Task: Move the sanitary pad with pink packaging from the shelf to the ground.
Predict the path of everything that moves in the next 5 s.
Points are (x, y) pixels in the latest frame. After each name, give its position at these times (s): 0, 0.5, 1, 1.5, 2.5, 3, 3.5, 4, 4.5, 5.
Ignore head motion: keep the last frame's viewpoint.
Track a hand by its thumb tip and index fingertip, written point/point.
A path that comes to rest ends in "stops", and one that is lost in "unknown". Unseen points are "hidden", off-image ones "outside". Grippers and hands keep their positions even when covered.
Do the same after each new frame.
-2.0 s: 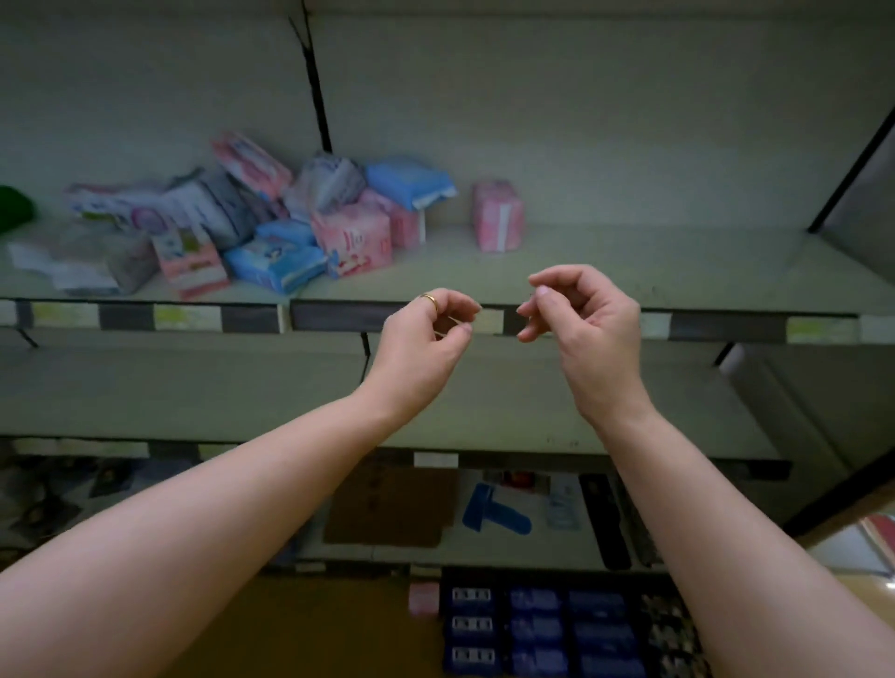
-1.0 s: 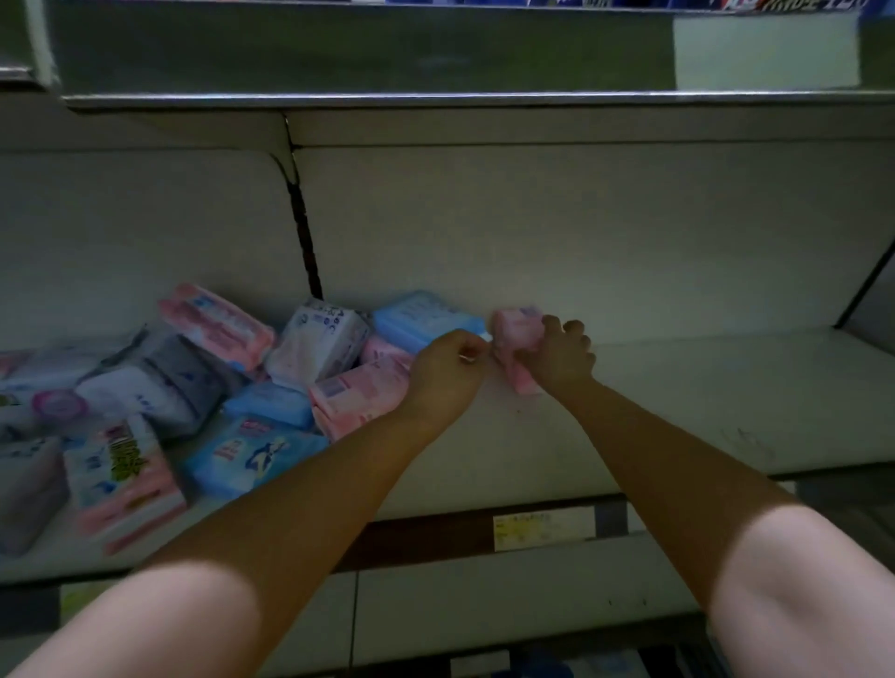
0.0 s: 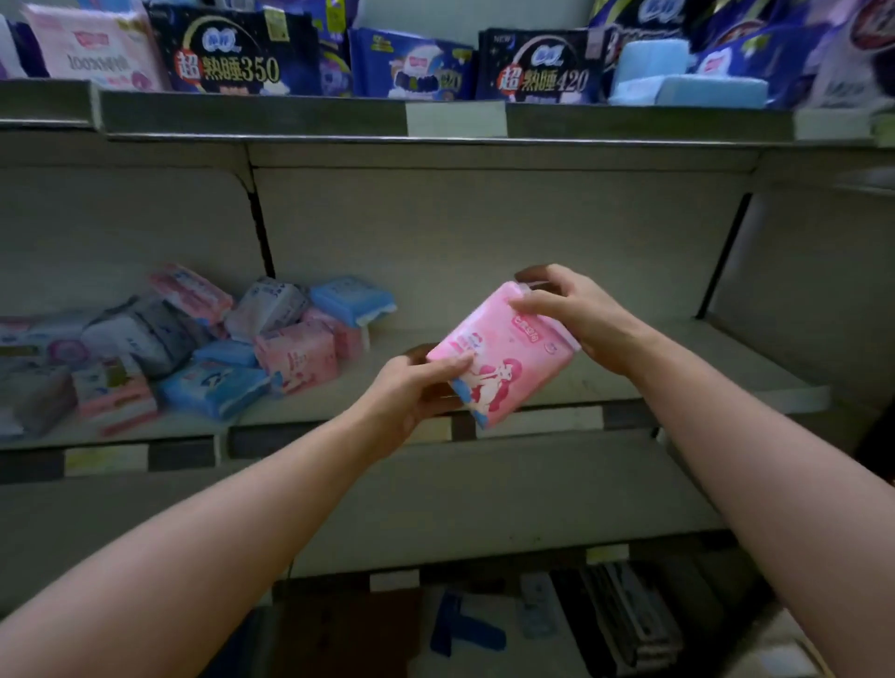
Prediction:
pink sanitary pad pack: (503, 354) (429, 511) (339, 623) outside outside outside outside outside stops
left hand: (473, 364)/(478, 363) (409, 555)/(384, 522) (343, 661)/(340, 611) outside unknown
right hand: (506, 299)/(511, 280) (446, 495)/(449, 444) (365, 601)/(376, 543) outside/(369, 657) outside outside outside outside outside (395, 585)/(370, 607)

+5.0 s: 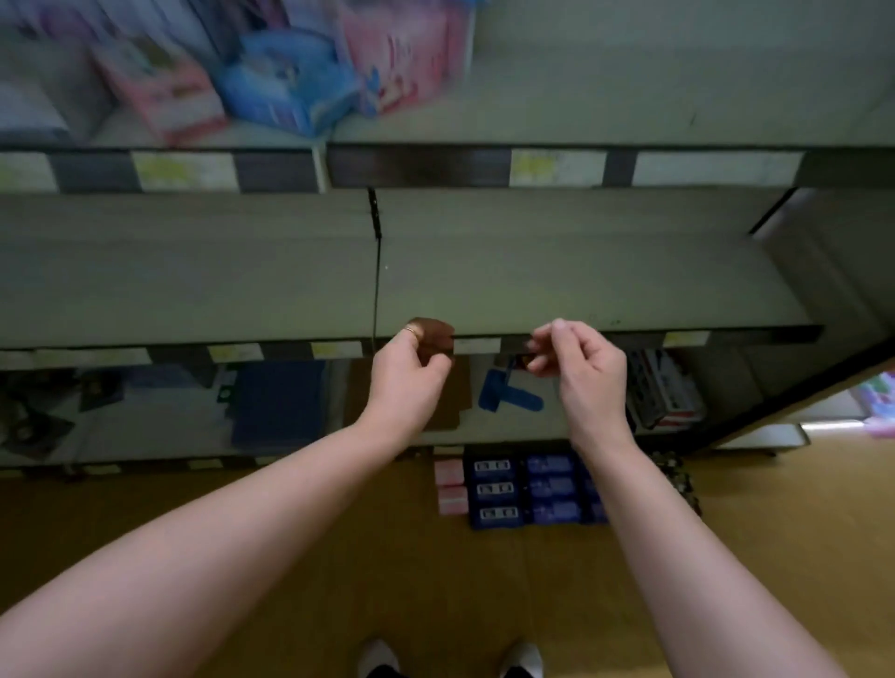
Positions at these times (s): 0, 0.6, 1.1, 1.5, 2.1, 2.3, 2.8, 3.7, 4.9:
pink sanitary pad pack: (394, 56) (394, 56) (394, 56) (394, 56) (394, 56) (394, 56) (394, 56) outside outside
light blue sanitary pad pack: outside outside outside outside outside outside (489, 53) (497, 40) (497, 40)
left hand: (443, 350)/(452, 328) (346, 81)/(356, 1) outside outside outside (411, 3)/outside (420, 13)/outside (445, 12)/outside outside
right hand: (555, 323)/(531, 340) outside/(516, 35) outside outside (448, 2)/outside (465, 4)/outside (452, 13)/outside outside outside

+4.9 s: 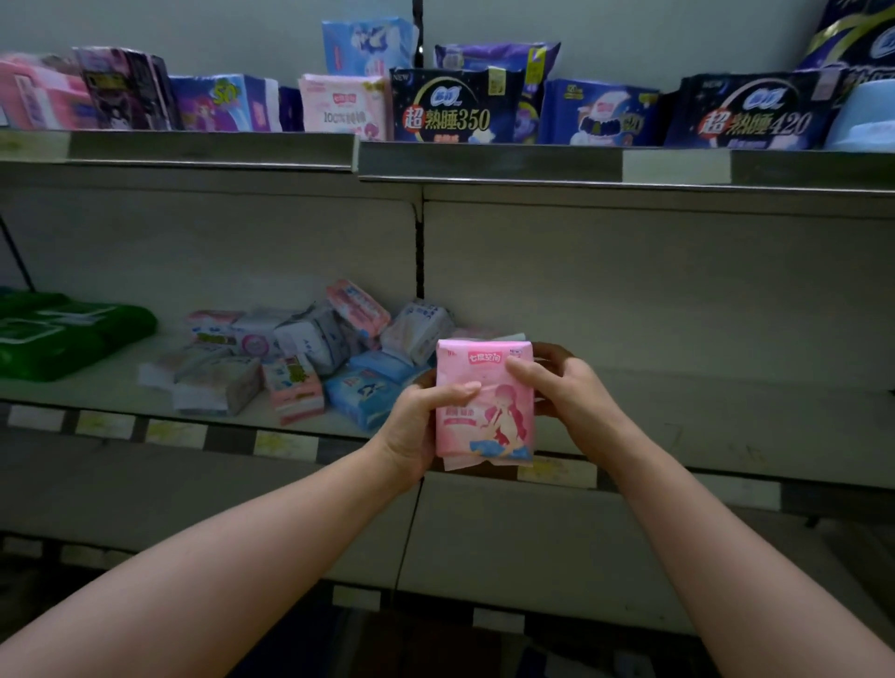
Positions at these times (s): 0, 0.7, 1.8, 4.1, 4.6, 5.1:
pink sanitary pad pack: (484, 403) (357, 552) (507, 676) outside stops
left hand: (474, 398)/(491, 383) (351, 549)/(379, 503) outside/(493, 633) unknown
right hand: (501, 362)/(501, 358) (391, 507)/(409, 488) outside/(521, 611) outside outside outside

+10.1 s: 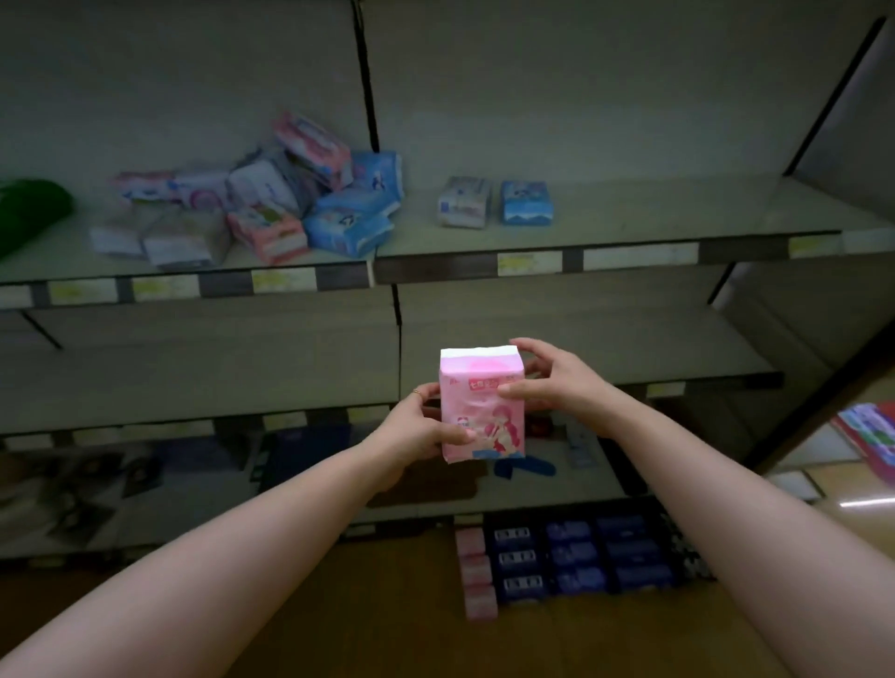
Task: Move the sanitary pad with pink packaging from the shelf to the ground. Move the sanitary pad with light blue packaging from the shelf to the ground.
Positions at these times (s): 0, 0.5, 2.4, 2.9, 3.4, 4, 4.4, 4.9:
pink sanitary pad pack: (482, 404) (511, 493) hidden hidden (482, 629) (482, 629) (482, 629) hidden
left hand: (473, 442)/(450, 390) (504, 530)/(477, 481) unknown
right hand: (498, 392)/(505, 344) (527, 508)/(519, 451) unknown

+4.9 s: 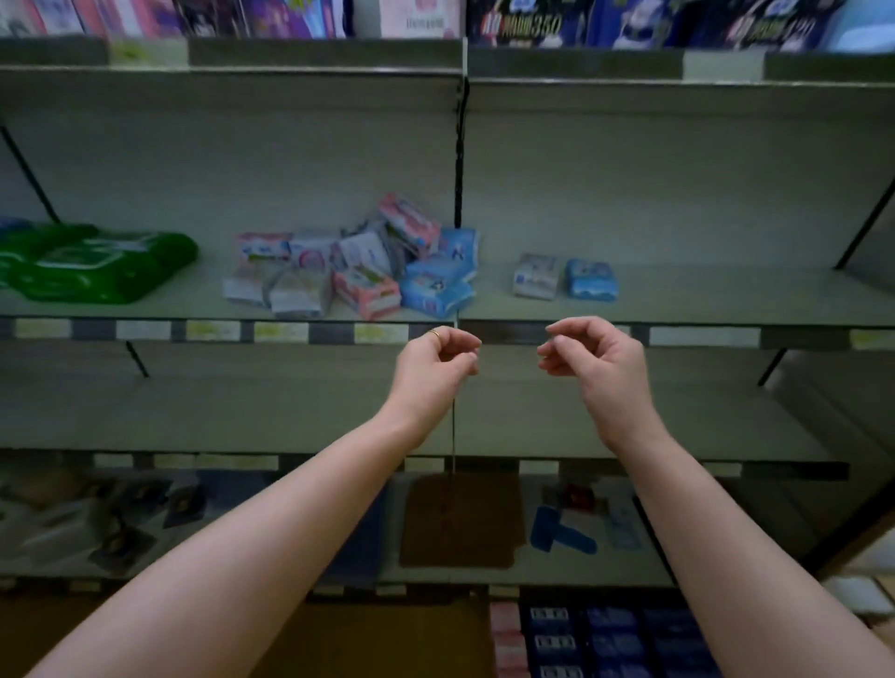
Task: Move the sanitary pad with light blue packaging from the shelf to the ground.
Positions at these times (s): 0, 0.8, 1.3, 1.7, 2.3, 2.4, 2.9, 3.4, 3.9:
light blue sanitary pad pack: (592, 280) (592, 280) (592, 280) (581, 275) (584, 252) (583, 235) (581, 248) (577, 266) (483, 268)
left hand: (473, 355)/(483, 344) (555, 267)/(565, 259) (548, 262)/(553, 254) (542, 271)/(538, 260) (544, 270)/(542, 259) (556, 258)/(548, 248) (591, 252)/(568, 238) (564, 258)/(526, 267) (479, 278)/(473, 269)
right hand: (557, 335)/(549, 330) (606, 270)/(606, 265) (596, 259)/(585, 259) (572, 274)/(578, 260) (586, 234)/(588, 230) (589, 217)/(588, 213) (617, 213)/(590, 226) (591, 271)/(610, 238) (540, 277)/(522, 240)

